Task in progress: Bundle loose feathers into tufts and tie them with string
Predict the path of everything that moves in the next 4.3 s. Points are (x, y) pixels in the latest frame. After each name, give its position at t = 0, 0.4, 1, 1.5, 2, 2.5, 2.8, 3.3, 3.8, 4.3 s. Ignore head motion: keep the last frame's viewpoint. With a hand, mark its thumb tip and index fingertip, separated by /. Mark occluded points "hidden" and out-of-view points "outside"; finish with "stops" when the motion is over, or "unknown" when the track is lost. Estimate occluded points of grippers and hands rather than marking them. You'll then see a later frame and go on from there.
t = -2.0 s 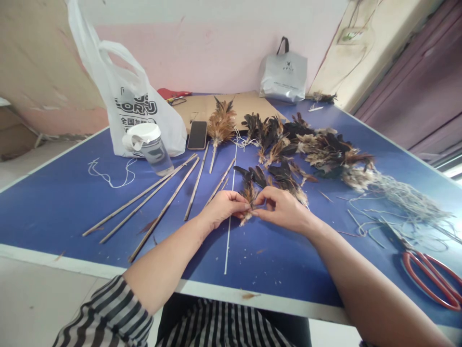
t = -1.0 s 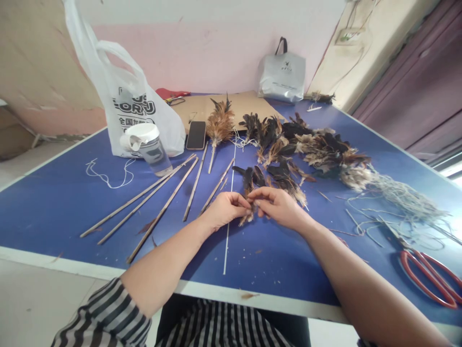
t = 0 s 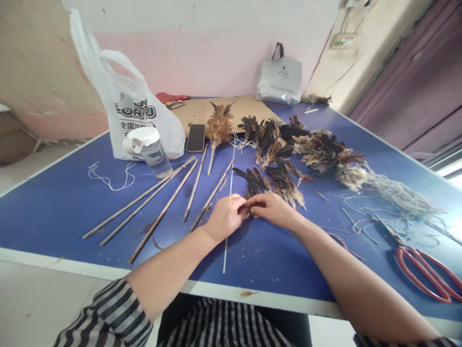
small black and brown feather tuft: (251, 191) (251, 192) (250, 193) (248, 201) (248, 200) (248, 201) (248, 201) (247, 203) (248, 196) (248, 196)
right hand: (255, 212)/(245, 210) (253, 210)/(249, 205) (253, 208)/(248, 200) (252, 207)/(254, 208) (257, 207)/(258, 210) (257, 201)/(259, 205) (257, 202)/(260, 206) (253, 197)/(254, 202) (268, 189)/(267, 188) (259, 198)/(257, 197)

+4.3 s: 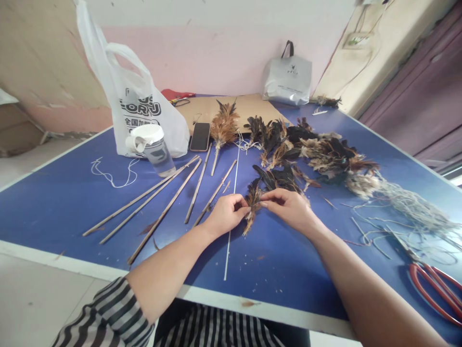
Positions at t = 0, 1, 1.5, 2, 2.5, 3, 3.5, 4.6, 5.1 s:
small black and brown feather tuft: (253, 200) (249, 196) (250, 193) (240, 189) (232, 172) (246, 165) (244, 170) stops
long black and orange feather tuft: hidden hidden hidden hidden (245, 228) (263, 205) (259, 205) (255, 191) (254, 190)
left hand: (250, 209)/(247, 213) (248, 196)/(244, 207) (248, 195)/(244, 201) (252, 201)/(246, 208) (240, 194)/(238, 195) (248, 183)/(245, 187) (258, 201)/(257, 205) (257, 205)/(252, 204) (256, 205)/(253, 204)
right hand: (263, 203)/(261, 201) (265, 204)/(267, 210) (260, 197)/(261, 203) (255, 198)/(252, 200) (256, 223)/(250, 225) (278, 207)/(272, 210) (273, 204)/(266, 206) (280, 204)/(286, 210) (282, 198)/(285, 204)

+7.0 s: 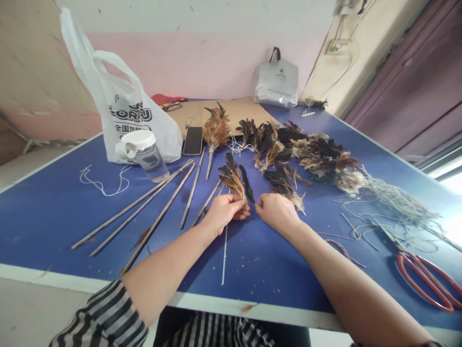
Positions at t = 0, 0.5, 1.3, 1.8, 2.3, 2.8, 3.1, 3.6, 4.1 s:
long black and orange feather tuft: (237, 185) (239, 180) (246, 183) (256, 182) (258, 184) (240, 179) (241, 181) (231, 175) (239, 173)
left hand: (248, 202)/(249, 206) (254, 205)/(254, 207) (257, 208)/(255, 213) (257, 210)/(258, 216) (258, 210)/(259, 215) (250, 202)/(251, 205) (254, 204)/(254, 208) (251, 198)/(252, 198) (253, 201)/(257, 199)
right hand: (259, 205)/(261, 208) (254, 197)/(256, 203) (253, 203)/(253, 204) (252, 202)/(257, 207) (253, 201)/(257, 205) (248, 213)/(249, 190) (250, 212)/(249, 192) (249, 206)/(248, 206) (250, 205)/(254, 213)

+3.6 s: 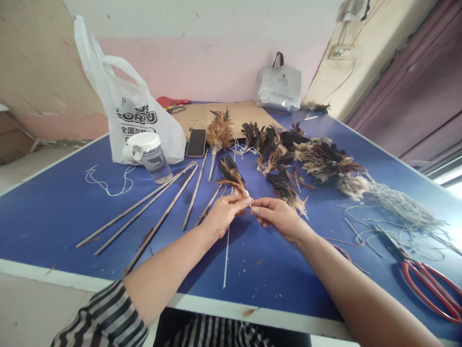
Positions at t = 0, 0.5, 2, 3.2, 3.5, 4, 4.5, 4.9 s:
long black and orange feather tuft: (234, 177) (242, 175) (241, 178) (250, 192) (244, 185) (243, 181) (247, 184) (259, 185)
left hand: (253, 201)/(254, 201) (255, 204)/(260, 202) (249, 203)/(251, 205) (253, 214)/(254, 217) (251, 206)/(252, 209) (252, 205)/(254, 207) (255, 208)/(255, 210) (259, 212)/(258, 215)
right hand: (251, 209)/(251, 209) (253, 208)/(256, 216) (271, 201)/(270, 204) (259, 210)/(255, 209) (263, 205)/(258, 201) (256, 210)/(253, 207) (255, 210)/(256, 208) (253, 207)/(252, 205)

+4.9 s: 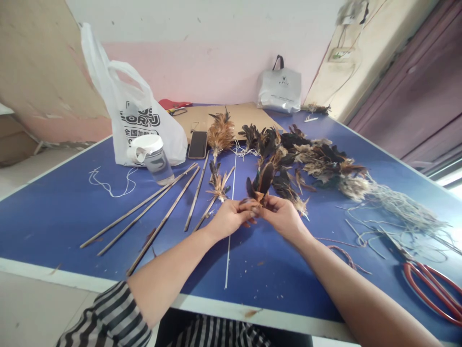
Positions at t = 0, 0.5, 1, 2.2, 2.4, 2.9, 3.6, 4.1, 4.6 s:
long black and orange feather tuft: (261, 186) (268, 189) (264, 190) (252, 187) (253, 186) (235, 177) (252, 189) (254, 193) (259, 194)
short thin piece of string: hidden hidden hidden (348, 224) (318, 217) (268, 202) (267, 211) (262, 214) (260, 212)
left hand: (260, 213)/(260, 216) (257, 212)/(256, 222) (254, 208)/(256, 216) (263, 215)/(261, 216) (262, 214)/(261, 216) (249, 200)/(251, 200) (256, 215)/(259, 218) (259, 221)/(257, 223) (259, 219)/(257, 220)
right hand: (254, 208)/(254, 206) (255, 205)/(255, 208) (261, 211)/(259, 206) (350, 238)/(349, 243) (327, 217)/(327, 220) (271, 203)/(272, 202) (271, 206)/(269, 203) (269, 209)/(266, 212) (269, 208)/(266, 210)

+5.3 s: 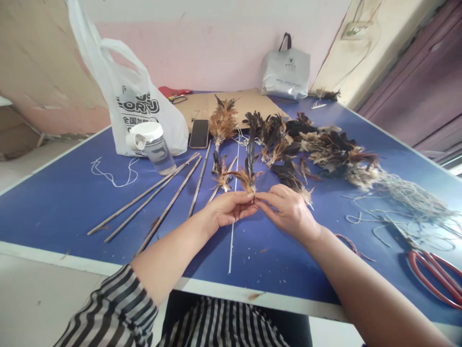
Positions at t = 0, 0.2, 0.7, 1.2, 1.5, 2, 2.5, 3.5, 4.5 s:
long black and orange feather tuft: (249, 174) (249, 175) (247, 176) (250, 174) (266, 178) (273, 180) (262, 174) (281, 175) (260, 167)
short thin piece of string: (253, 198) (254, 198) (255, 197) (255, 198) (259, 200) (257, 198) (258, 199) (264, 197) (255, 194)
left hand: (254, 196)/(256, 196) (254, 196)/(256, 196) (253, 196)/(255, 194) (257, 196)/(257, 198) (266, 205)/(263, 209) (257, 201)/(258, 208) (256, 197)/(255, 200) (261, 198)/(265, 200) (259, 194)/(258, 195)
right hand: (261, 204)/(254, 198) (260, 203)/(256, 201) (261, 202)/(259, 204) (260, 200)/(259, 197) (260, 197)/(261, 204) (258, 196)/(260, 200) (267, 199)/(264, 201) (266, 195)/(266, 201) (258, 199)/(257, 202)

